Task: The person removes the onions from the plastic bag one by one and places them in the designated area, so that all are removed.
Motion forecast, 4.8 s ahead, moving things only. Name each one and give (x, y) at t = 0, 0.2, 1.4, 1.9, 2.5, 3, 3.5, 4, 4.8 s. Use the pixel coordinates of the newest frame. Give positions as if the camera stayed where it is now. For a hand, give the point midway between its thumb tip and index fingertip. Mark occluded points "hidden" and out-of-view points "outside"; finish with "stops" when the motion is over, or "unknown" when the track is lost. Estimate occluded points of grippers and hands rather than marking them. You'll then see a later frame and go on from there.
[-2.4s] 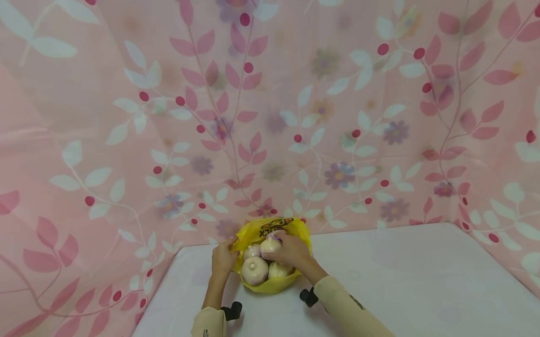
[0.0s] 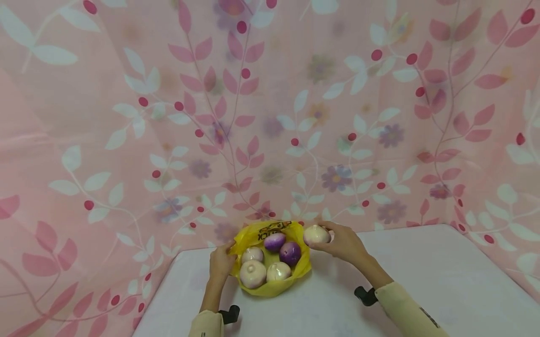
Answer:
pale peeled onion: (316, 236) (323, 236) (349, 241) (351, 241) stops
right hand: (312, 236) (320, 237) (347, 241) (351, 240) (351, 241) (345, 234) (326, 237) (305, 244) (278, 256)

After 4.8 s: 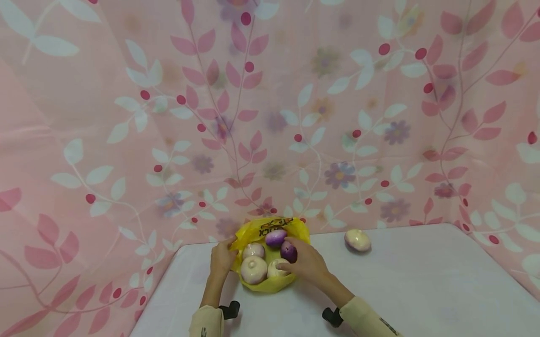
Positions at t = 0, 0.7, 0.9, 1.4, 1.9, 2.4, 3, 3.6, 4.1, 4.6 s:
pale peeled onion: (254, 270) (254, 270) (254, 270) (253, 270) (253, 269) (254, 267) (269, 260) (295, 250) (322, 244) (342, 242)
right hand: (279, 253) (260, 260) (257, 262) (251, 269) (251, 270) (251, 268) (266, 260) (293, 251) (320, 246) (341, 243)

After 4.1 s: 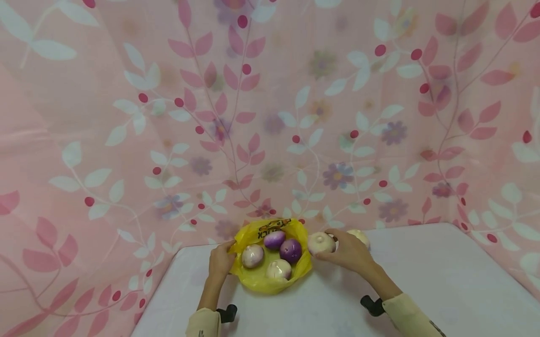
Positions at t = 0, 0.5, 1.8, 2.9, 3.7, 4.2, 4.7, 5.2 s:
pale peeled onion: (321, 244) (341, 243) (384, 233) (387, 237) (392, 239) stops
right hand: (318, 246) (339, 244) (385, 233) (389, 238) (393, 235) (375, 230) (354, 237) (329, 248)

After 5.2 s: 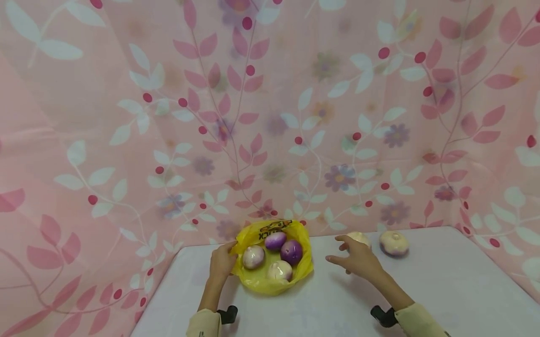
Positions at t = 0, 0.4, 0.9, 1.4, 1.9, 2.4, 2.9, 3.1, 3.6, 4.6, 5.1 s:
pale peeled onion: (280, 271) (280, 271) (280, 271) (280, 271) (281, 270) (279, 271) (281, 268) (282, 265) (294, 258) (347, 246) (378, 239)
right hand: (330, 250) (316, 253) (297, 259) (284, 268) (278, 271) (275, 274) (277, 269) (278, 265) (292, 255) (348, 242) (381, 236)

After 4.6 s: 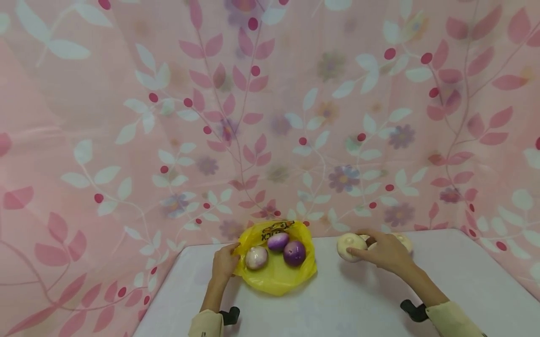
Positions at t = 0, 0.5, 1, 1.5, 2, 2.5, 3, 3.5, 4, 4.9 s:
pale peeled onion: (351, 247) (382, 241) (407, 232) (426, 231) (431, 240) (431, 244) (432, 246) stops
right hand: (351, 243) (385, 238) (412, 230) (433, 229) (440, 237) (440, 242) (445, 243) (430, 234) (392, 237) (340, 245)

